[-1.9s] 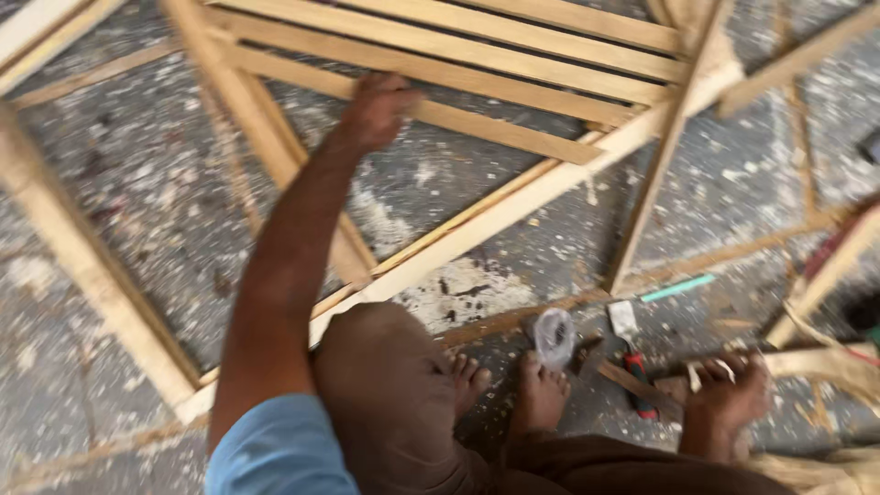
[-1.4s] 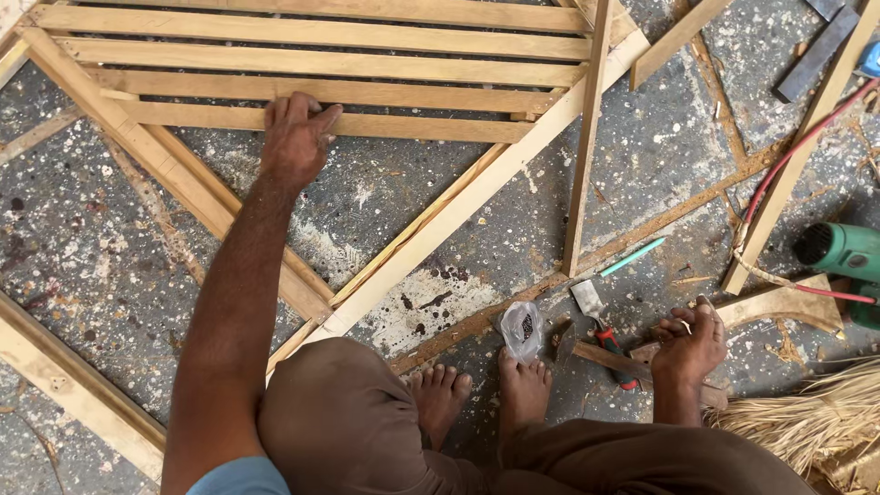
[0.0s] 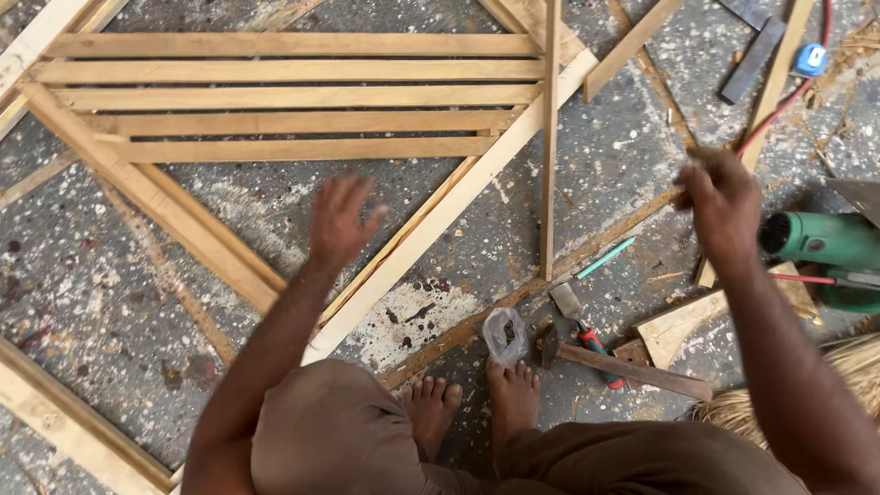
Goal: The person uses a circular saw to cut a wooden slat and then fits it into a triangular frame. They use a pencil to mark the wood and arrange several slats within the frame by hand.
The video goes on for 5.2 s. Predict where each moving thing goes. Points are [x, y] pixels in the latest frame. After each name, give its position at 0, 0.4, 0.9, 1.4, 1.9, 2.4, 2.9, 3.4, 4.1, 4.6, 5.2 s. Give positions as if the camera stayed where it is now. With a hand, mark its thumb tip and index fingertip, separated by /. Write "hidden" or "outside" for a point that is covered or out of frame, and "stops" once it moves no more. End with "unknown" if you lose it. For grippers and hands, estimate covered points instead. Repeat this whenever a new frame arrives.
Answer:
long wooden slat with one pointed end: [633, 45] [633, 45] [658, 7] [687, 26] [489, 108] [330, 86] [370, 23] [452, 50] [506, 88] [507, 202] [522, 204]
square-ended wooden strip: [550, 124] [550, 124] [550, 124] [550, 124] [550, 124] [535, 131] [588, 103] [612, 86] [620, 103] [621, 93] [621, 93]
left hand: [381, 212]/[368, 178] [438, 245]/[438, 212] [446, 209]/[446, 176] [445, 214]/[444, 180] [445, 212]/[454, 172] [358, 235]/[348, 221] [388, 242]/[374, 232] [410, 234]/[394, 226] [414, 235]/[398, 219] [415, 263]/[399, 236] [376, 248]/[365, 215]
right hand: [693, 169]/[693, 154] [587, 134]/[596, 120] [616, 9]/[637, 10] [649, 59]/[651, 36] [466, 293]/[460, 271] [519, 257]/[553, 215] [585, 233]/[591, 220] [601, 218]/[620, 200] [623, 206]/[645, 184] [592, 213]/[598, 178] [550, 254]/[554, 229]

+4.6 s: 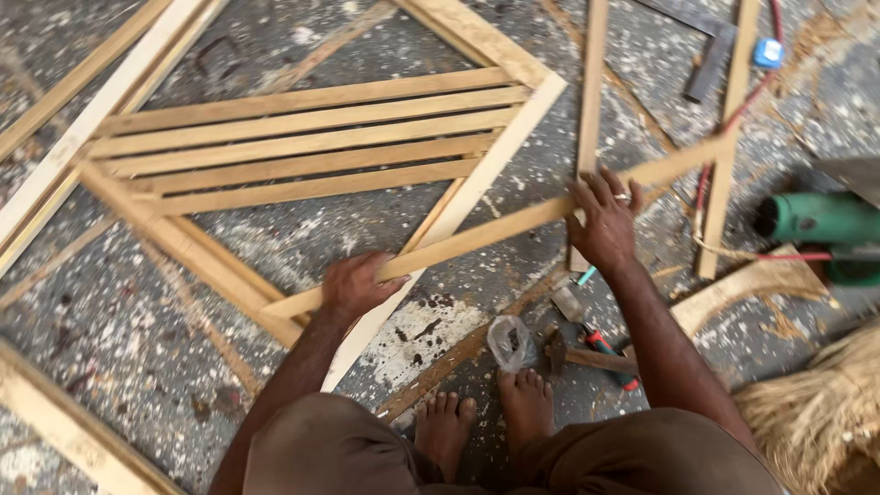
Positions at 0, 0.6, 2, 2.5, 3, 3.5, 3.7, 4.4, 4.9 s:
long wooden slat with one pointed end: [502, 227] [486, 252] [399, 180] [380, 179] [401, 170] [380, 176] [374, 178] [397, 173] [406, 174]
square-ended wooden strip: [591, 110] [591, 110] [591, 110] [591, 110] [591, 110] [591, 110] [591, 110] [640, 117] [354, 150]
left hand: [406, 281]/[390, 258] [370, 272]/[357, 242] [292, 204]/[273, 178] [294, 202]/[276, 176] [295, 197]/[277, 171] stops
right hand: [570, 217]/[570, 183] [538, 263]/[539, 238] [477, 184]/[467, 160] [484, 181]/[484, 152] [489, 174]/[485, 149] [594, 126]/[602, 116] [576, 181]/[601, 163] [615, 156]/[623, 141] [433, 158]/[425, 141]

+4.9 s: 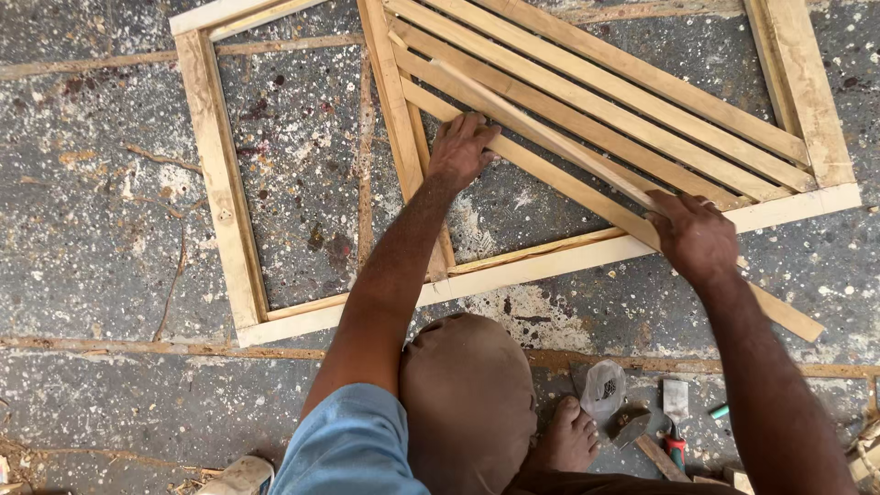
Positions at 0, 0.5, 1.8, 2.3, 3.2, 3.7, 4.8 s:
long wooden slat with one pointed end: [605, 206] [611, 210] [611, 199] [573, 192] [583, 194] [592, 199] [569, 191]
square-ended wooden strip: [564, 144] [558, 148] [546, 132] [533, 136] [537, 142] [543, 147] [511, 139]
left hand: [498, 158]/[499, 124] [504, 154]/[498, 117] [495, 127]/[489, 102] [494, 134]/[487, 112] [503, 139]/[494, 115] [532, 156]/[521, 110] [583, 175]/[594, 171]
right hand: [650, 214]/[654, 193] [620, 190]/[621, 170] [602, 162]/[603, 147] [672, 206]/[674, 190] [674, 227]/[693, 197] [675, 231]/[692, 200] [721, 292]/[733, 281]

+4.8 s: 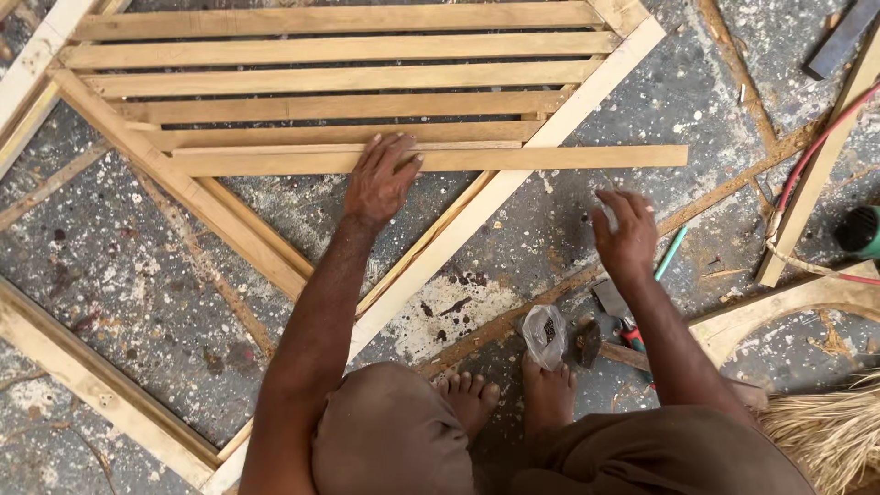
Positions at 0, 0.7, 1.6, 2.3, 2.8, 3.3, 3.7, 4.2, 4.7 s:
mint green pencil: [670, 254] [700, 250] [504, 114] [493, 86] stops
left hand: [414, 169]/[422, 159] [388, 168]/[404, 159] [379, 112]/[394, 96] [388, 85]/[396, 66] [389, 74]/[398, 58] stops
right hand: [593, 206]/[598, 190] [712, 230]/[693, 221] [493, 113]/[496, 105] [484, 80]/[486, 73] [488, 66]/[489, 63] stops

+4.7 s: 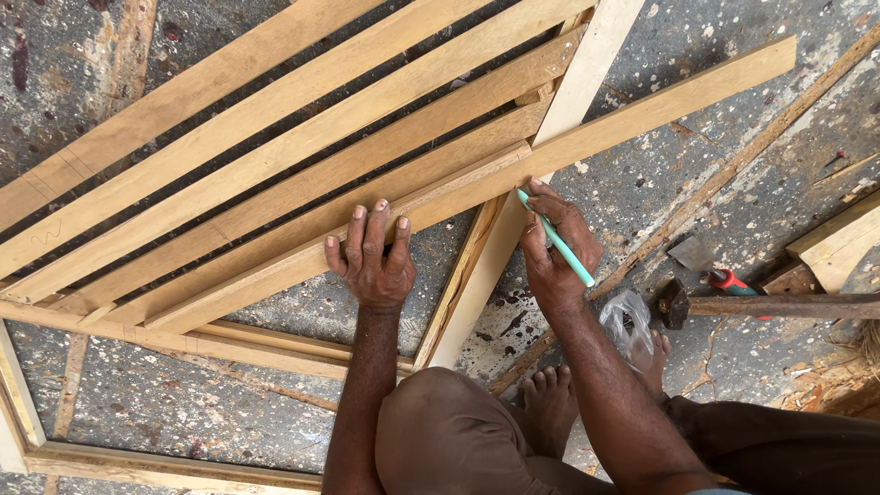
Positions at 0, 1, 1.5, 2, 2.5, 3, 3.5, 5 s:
long wooden slat with one pointed end: [474, 188] [474, 188] [474, 188] [474, 188] [474, 188] [474, 188] [474, 188] [514, 199]
mint green pencil: [555, 238] [588, 184] [584, 178] [581, 180] [580, 177] [576, 209] [573, 206] [790, 241]
left hand: [396, 230]/[403, 218] [406, 213]/[412, 205] [402, 212]/[409, 200] [401, 210]/[408, 199] [403, 209]/[409, 199] [406, 209]/[409, 197] [408, 205]/[412, 196] [549, 320]/[537, 302]
right hand: [530, 212]/[531, 202] [568, 161]/[565, 142] [562, 158]/[561, 138] [560, 154]/[558, 135] [559, 152]/[559, 134] [552, 184]/[547, 174] [545, 185]/[545, 170] [789, 224]/[759, 207]

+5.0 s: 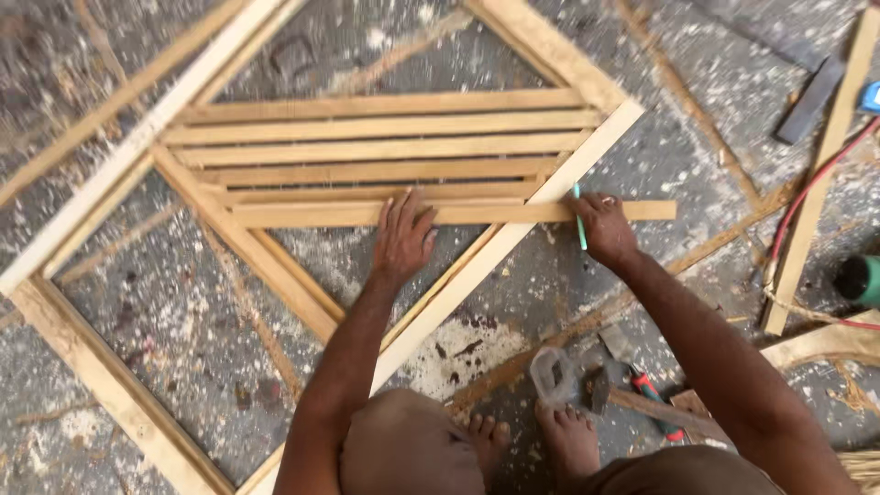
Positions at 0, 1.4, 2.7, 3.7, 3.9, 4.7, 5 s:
long wooden slat with one pointed end: [454, 214] [528, 139] [591, 155] [629, 110] stops
square-ended wooden strip: [374, 203] [384, 210] [652, 157] [531, 130] [527, 133] stops
mint green pencil: [579, 217] [540, 223] [688, 247] [621, 225] [622, 222] stops
left hand: [435, 226]/[432, 203] [475, 278]/[459, 261] [533, 240]/[520, 225] [620, 151]/[605, 120] [617, 147]/[603, 117] stops
right hand: [577, 202]/[560, 185] [530, 225]/[518, 203] [661, 240]/[689, 219] [600, 227]/[623, 201] [599, 223]/[623, 195] stops

